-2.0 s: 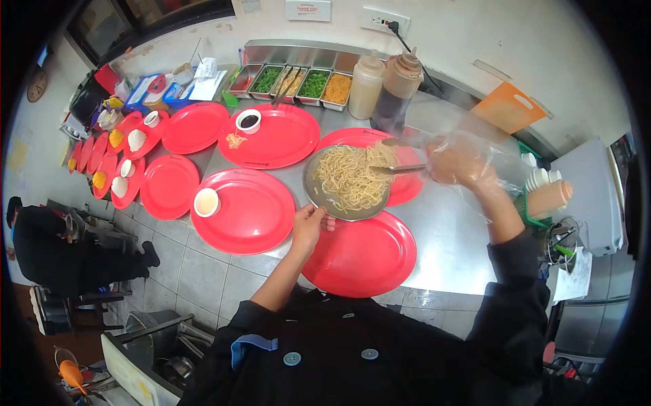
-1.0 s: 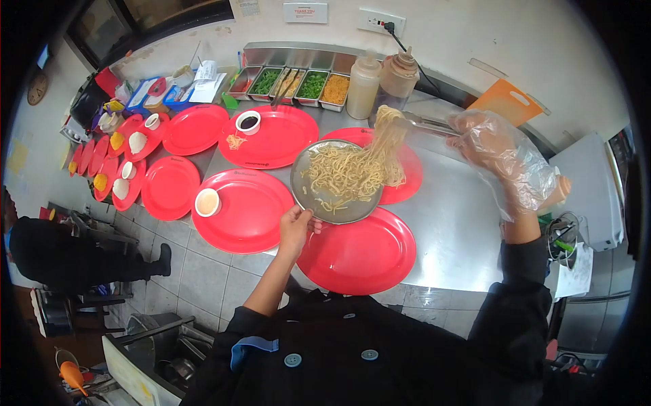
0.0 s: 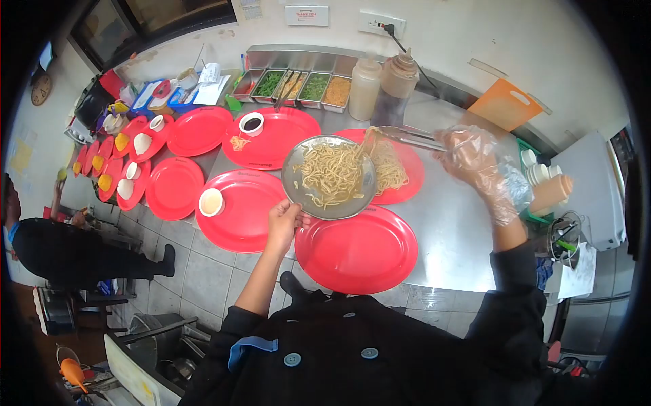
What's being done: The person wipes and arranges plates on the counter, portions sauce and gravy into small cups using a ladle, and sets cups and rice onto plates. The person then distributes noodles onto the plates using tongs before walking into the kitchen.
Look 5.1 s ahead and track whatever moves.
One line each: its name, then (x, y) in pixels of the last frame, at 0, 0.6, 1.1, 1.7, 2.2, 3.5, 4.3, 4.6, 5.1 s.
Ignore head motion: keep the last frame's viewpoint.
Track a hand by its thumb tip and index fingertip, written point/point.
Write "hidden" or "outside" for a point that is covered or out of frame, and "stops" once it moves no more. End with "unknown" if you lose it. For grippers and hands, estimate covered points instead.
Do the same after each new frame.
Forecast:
round metal dish: (330, 178) (314, 176) (318, 173) (335, 175) (319, 185) (340, 176) (339, 179) (330, 176) (314, 169)
metal tongs: (415, 138) (403, 166) (393, 160) (418, 141) (437, 130) (387, 164) (399, 154) (396, 154) (432, 164)
cooked noodles: (334, 173) (316, 172) (321, 169) (340, 172) (323, 181) (344, 174) (340, 182) (331, 179) (314, 173)
left hand: (298, 200)/(303, 202) (282, 202)/(288, 204) (285, 200)/(290, 202) (291, 195)/(296, 197) (279, 206)/(284, 207) (302, 204)/(307, 206) (302, 204)/(308, 207) unknown
right hand: (439, 153)/(441, 137) (423, 161)/(426, 158) (412, 164)/(415, 157) (442, 152)/(442, 136) (462, 143)/(464, 130) (412, 175)/(410, 150) (422, 169)/(422, 150) (420, 183)/(424, 167) (448, 174)/(454, 165)

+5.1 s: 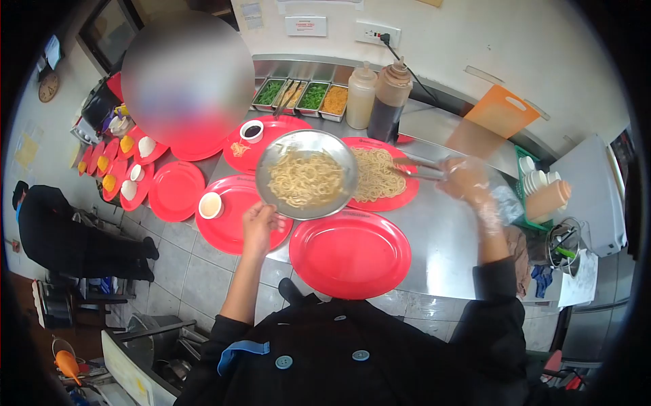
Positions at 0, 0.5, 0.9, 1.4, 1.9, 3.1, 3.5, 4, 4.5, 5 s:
round metal dish: (306, 175) (278, 166) (285, 170) (290, 171) (310, 169) (335, 175) (324, 178) (306, 178) (154, 229) (94, 269)
metal tongs: (422, 170) (386, 181) (372, 163) (412, 182) (406, 160) (394, 147) (420, 140) (411, 175) (301, 178) (95, 264)
cooked noodles: (306, 179) (277, 170) (285, 173) (290, 174) (310, 172) (333, 175) (324, 179) (306, 179) (154, 230) (93, 270)
left hand: (272, 202)/(277, 204) (246, 198)/(251, 201) (253, 201)/(259, 204) (258, 201)/(264, 203) (275, 197)/(280, 200) (302, 201)/(307, 203) (293, 203)/(298, 205) (274, 212)/(279, 214) (148, 271)/(153, 272) (96, 296)/(99, 296)
right hand: (439, 180)/(444, 171) (407, 192)/(408, 180) (388, 177)/(391, 166) (427, 197)/(430, 182) (426, 163)/(427, 159) (431, 151)/(431, 146) (454, 146)/(457, 131) (431, 182)/(436, 172) (309, 205)/(315, 183) (105, 268)/(91, 241)

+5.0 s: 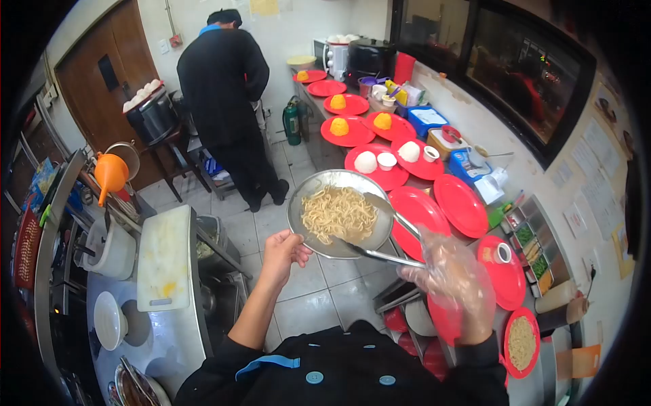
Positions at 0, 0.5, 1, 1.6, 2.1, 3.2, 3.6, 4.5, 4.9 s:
round metal dish: (340, 214) (336, 140) (341, 112) (356, 110) (352, 116) (354, 127) stops
metal tongs: (392, 239) (359, 121) (347, 85) (379, 105) (378, 108) (382, 123) (389, 138) (380, 125) (389, 130)
cooked noodles: (338, 214) (331, 127) (336, 92) (355, 106) (350, 102) (357, 116) (360, 119) (359, 115) (366, 115)
left hand: (301, 233)/(305, 238) (309, 155)/(312, 158) (317, 121)/(319, 123) (333, 113)/(334, 116) (332, 119)/(333, 121) (334, 128)/(336, 130) stops
right hand: (416, 267)/(428, 225) (377, 128)/(375, 119) (364, 86)/(365, 84) (391, 109)/(393, 102) (393, 109)/(392, 104) (396, 124)/(397, 125) (403, 141)/(407, 138) (391, 130)/(394, 124) (400, 135)/(403, 130)

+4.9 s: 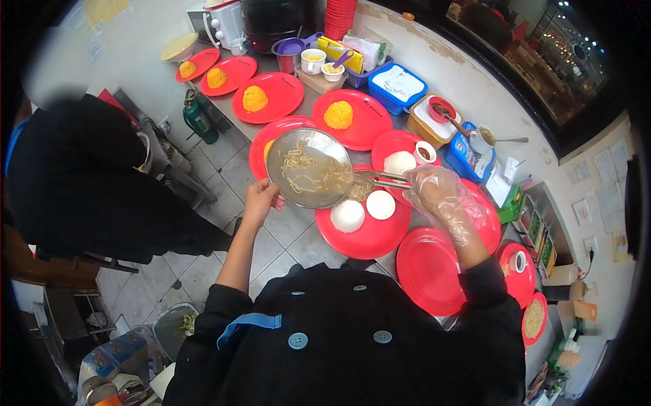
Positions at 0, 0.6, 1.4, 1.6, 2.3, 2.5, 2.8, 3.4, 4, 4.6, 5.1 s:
round metal dish: (309, 168) (302, 162) (322, 170) (322, 169) (330, 167) (326, 168) (327, 171) (314, 178) (314, 179) (434, 224) (551, 300)
metal tongs: (387, 180) (381, 176) (359, 163) (365, 163) (351, 158) (373, 153) (371, 157) (403, 173) (392, 180) (496, 305) (532, 370)
cooked noodles: (351, 186) (533, 321) stops
left hand: (277, 183)/(280, 187) (267, 181)/(271, 185) (283, 185)/(287, 187) (284, 186)/(288, 188) (288, 183)/(292, 186) (285, 184)/(289, 188) (284, 186)/(288, 189) (272, 191)/(276, 194) (271, 199)/(275, 203) (389, 222)/(389, 228) (541, 292)/(539, 294)
right hand: (410, 192)/(411, 176) (409, 181)/(412, 175) (387, 170)/(388, 159) (394, 174)/(395, 159) (384, 168)/(385, 160) (394, 165)/(399, 155) (404, 164)/(406, 157) (434, 175)/(434, 173) (424, 184)/(425, 181) (487, 331)/(495, 326) (523, 380)/(522, 383)

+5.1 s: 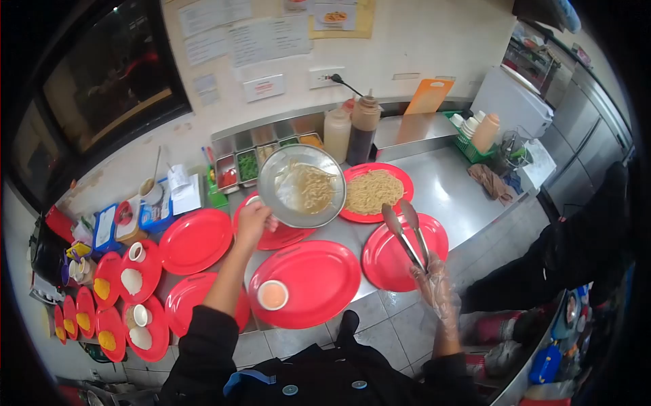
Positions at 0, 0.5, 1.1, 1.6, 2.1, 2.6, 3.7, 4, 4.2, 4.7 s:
round metal dish: (302, 186) (383, 157) (400, 154) (401, 153) (398, 145) (381, 145) (282, 223) (191, 392) outside outside
metal tongs: (409, 239) (426, 159) (422, 166) (426, 162) (414, 180) (414, 187) (383, 226) (257, 360) outside outside
left hand: (269, 206)/(272, 208) (359, 158)/(354, 158) (375, 156)/(371, 156) (376, 155)/(372, 156) (372, 151)/(368, 151) (357, 154)/(352, 156) (279, 267)/(285, 266) outside outside outside
right hand: (411, 263)/(424, 259) (440, 171)/(444, 162) (437, 171)/(435, 164) (441, 167)/(439, 158) (434, 180)/(429, 170) (434, 182)/(428, 175) (404, 242)/(396, 254) (295, 363)/(294, 363) outside outside

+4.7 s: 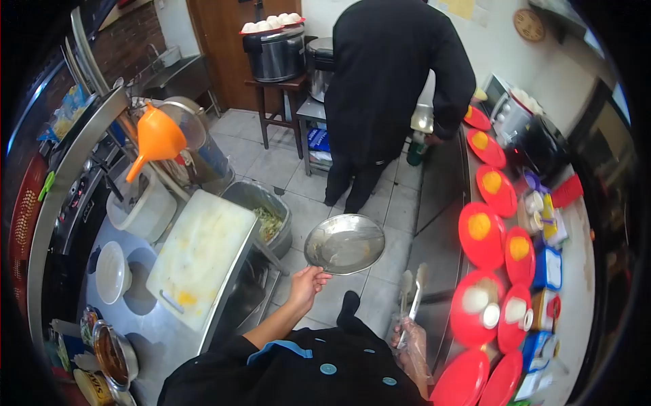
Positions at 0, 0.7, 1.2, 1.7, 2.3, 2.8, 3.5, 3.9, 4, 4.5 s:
round metal dish: (345, 244) (262, 136) (245, 133) (247, 130) (228, 91) (193, 74) hidden hidden hidden hidden
metal tongs: (411, 299) (300, 84) (270, 99) (282, 86) (248, 78) (204, 76) (171, 66) (158, 63) (154, 65) (156, 80)
left hand: (318, 265)/(321, 267) (256, 152)/(260, 153) (241, 146)/(244, 147) (244, 141)/(247, 141) (224, 101)/(225, 101) (199, 87)/(198, 93) unknown
right hand: (407, 315)/(399, 317) (310, 95)/(310, 100) (280, 104)/(282, 109) (289, 91)/(291, 94) (260, 72)/(263, 76) (206, 78)/(208, 79) unknown

